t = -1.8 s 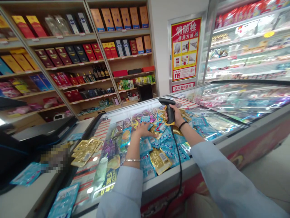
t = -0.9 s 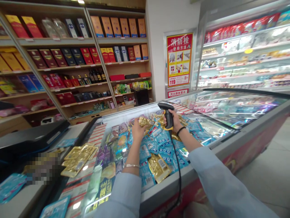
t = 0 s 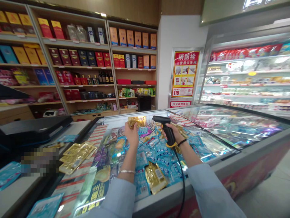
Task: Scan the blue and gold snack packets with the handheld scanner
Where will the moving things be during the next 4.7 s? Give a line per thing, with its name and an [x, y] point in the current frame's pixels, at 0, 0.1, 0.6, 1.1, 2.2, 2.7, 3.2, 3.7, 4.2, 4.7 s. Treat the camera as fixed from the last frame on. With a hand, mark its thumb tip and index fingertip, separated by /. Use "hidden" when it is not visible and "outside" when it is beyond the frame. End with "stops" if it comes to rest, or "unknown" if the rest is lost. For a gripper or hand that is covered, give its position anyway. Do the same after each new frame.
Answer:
black and yellow barcode scanner: [167, 128] [167, 128] [170, 126] [127, 122] [107, 140] [109, 139] [106, 131] [169, 115] [178, 120] [178, 121]
gold snack packet: [137, 122] [136, 121] [133, 118] [67, 131] [83, 151] [84, 151] [84, 150] [84, 150] [84, 150] hidden
left hand: [135, 123]/[132, 122] [134, 123]/[131, 122] [131, 118]/[126, 115] [66, 127]/[55, 121] [84, 143]/[75, 144] [81, 146]/[72, 143] [83, 136]/[76, 132] [148, 129]/[146, 122] [162, 135]/[161, 132] [161, 134]/[161, 132]
right hand: [165, 124]/[161, 128] [166, 124]/[162, 128] [170, 120]/[164, 124] [128, 114]/[119, 120] [110, 132]/[101, 137] [113, 133]/[104, 137] [109, 120]/[97, 128] [170, 110]/[163, 113] [179, 115]/[173, 118] [179, 116]/[173, 119]

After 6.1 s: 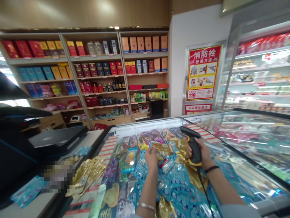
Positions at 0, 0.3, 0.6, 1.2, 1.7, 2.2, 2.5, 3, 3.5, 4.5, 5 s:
black and yellow barcode scanner: [194, 144] [192, 146] [190, 149] [189, 152] [190, 151] [166, 152] [123, 159] [110, 172] [110, 171] [178, 153] [200, 146]
gold snack packet: [159, 147] [156, 148] [159, 148] [150, 141] [148, 139] [120, 135] [90, 157] [91, 168] stops
left hand: [155, 145]/[155, 146] [151, 147]/[147, 146] [155, 150]/[154, 148] [147, 143]/[145, 141] [145, 142]/[143, 139] [112, 139]/[108, 134] [85, 155]/[79, 146] [81, 165]/[82, 160] [80, 163]/[82, 158] [131, 143]/[128, 137] [176, 153]/[175, 147]
right hand: [194, 138]/[188, 140] [191, 140]/[182, 141] [188, 142]/[180, 144] [185, 147]/[178, 148] [187, 144]/[180, 146] [164, 148]/[158, 149] [122, 152]/[119, 156] [109, 162]/[105, 172] [109, 162]/[106, 170] [175, 145]/[173, 150] [197, 139]/[191, 140]

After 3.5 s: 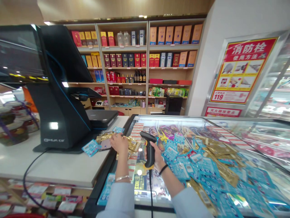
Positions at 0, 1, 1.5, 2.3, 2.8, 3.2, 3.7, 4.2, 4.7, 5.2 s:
black and yellow barcode scanner: [150, 148] [215, 147] [236, 146] [246, 146] [229, 149] [228, 150] [230, 151] [235, 149] [212, 143] [158, 142]
gold snack packet: hidden hidden [212, 146] [207, 136] [190, 124] [186, 121] [185, 121] [181, 118] [130, 113] [122, 127]
left hand: [122, 137]/[122, 134] [165, 130]/[161, 125] [204, 148]/[203, 143] [201, 136]/[200, 132] [183, 122]/[183, 120] [180, 120]/[180, 118] [179, 119]/[179, 118] [175, 117]/[174, 114] [120, 115]/[120, 110] [111, 127]/[114, 124]
right hand: [149, 141]/[145, 147] [213, 140]/[208, 144] [234, 139]/[225, 139] [249, 143]/[235, 141] [231, 143]/[217, 144] [231, 144]/[216, 144] [233, 145]/[217, 144] [239, 144]/[224, 144] [213, 137]/[201, 139] [158, 136]/[152, 140]

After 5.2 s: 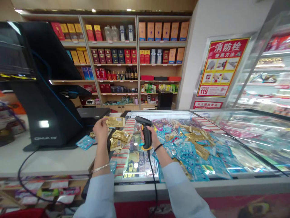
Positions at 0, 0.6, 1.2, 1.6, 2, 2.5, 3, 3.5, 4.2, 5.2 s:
black and yellow barcode scanner: [146, 131] [140, 137] [152, 129] [193, 123] [218, 131] [221, 136] [221, 136] [217, 129] [184, 131] [190, 128]
gold snack packet: [115, 122] [121, 135] [124, 133] stops
gold snack packet: hidden hidden hidden hidden [196, 135] [197, 134] [195, 132] [176, 120] [160, 115] [159, 110]
left hand: [104, 122]/[106, 119] [114, 131]/[113, 130] [118, 126]/[118, 125] [166, 121]/[165, 119] [191, 136]/[184, 131] [191, 138]/[183, 133] [192, 135]/[186, 135] [172, 121]/[168, 123] [157, 113]/[154, 113] [154, 108]/[152, 108]
right hand: [146, 126]/[141, 130] [140, 132]/[135, 137] [152, 121]/[146, 126] [195, 117]/[187, 120] [219, 127]/[211, 127] [222, 131]/[214, 132] [222, 132]/[214, 133] [218, 126]/[210, 126] [183, 127]/[181, 132] [192, 126]/[186, 129]

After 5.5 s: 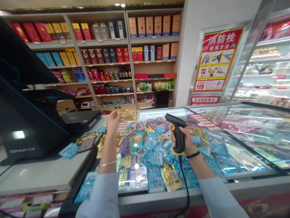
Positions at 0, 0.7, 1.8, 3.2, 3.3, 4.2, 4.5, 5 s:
black and yellow barcode scanner: [178, 131] [129, 140] [132, 139] [185, 130] [186, 130] [187, 131] [186, 132] [181, 136]
gold snack packet: [129, 115] [113, 138] [116, 137] stops
left hand: [122, 113]/[121, 111] [104, 136]/[102, 134] [107, 136]/[104, 137] [159, 139]/[163, 138] [159, 139]/[162, 139] [150, 129]/[149, 127] [154, 129]/[151, 125] [148, 125]/[147, 121]
right hand: [180, 128]/[172, 130] [129, 135]/[125, 140] [132, 133]/[127, 137] [186, 126]/[181, 129] [187, 127]/[182, 129] [188, 127]/[182, 128] [186, 127]/[181, 130] [179, 132]/[177, 135]

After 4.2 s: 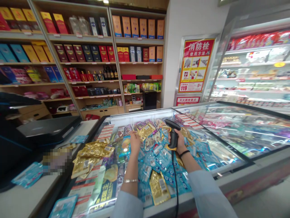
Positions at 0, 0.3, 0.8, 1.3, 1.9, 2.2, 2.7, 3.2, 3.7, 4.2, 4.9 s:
black and yellow barcode scanner: [174, 133] [172, 134] [168, 139] [167, 140] [135, 157] [103, 156] [106, 155] [106, 155] [106, 156] [106, 157] [113, 149]
gold snack packet: [145, 131] [147, 129] [142, 128] [141, 127] [74, 132] [83, 150] [91, 151] [91, 150] [92, 151] [89, 152] [96, 151]
left hand: [137, 134]/[136, 131] [142, 133]/[139, 129] [134, 130]/[133, 126] [134, 131]/[134, 125] [71, 141]/[81, 136] [73, 151]/[80, 147] [83, 150]/[85, 148] [84, 150]/[83, 148] [84, 151]/[85, 149] [84, 150]/[85, 149] [95, 143]/[95, 141]
right hand: [174, 128]/[169, 130] [173, 129]/[168, 132] [166, 136]/[165, 139] [166, 136]/[164, 139] [132, 153]/[128, 155] [100, 150]/[99, 157] [105, 149]/[101, 156] [105, 148]/[102, 155] [104, 149]/[103, 157] [105, 148]/[104, 158] [111, 142]/[110, 148]

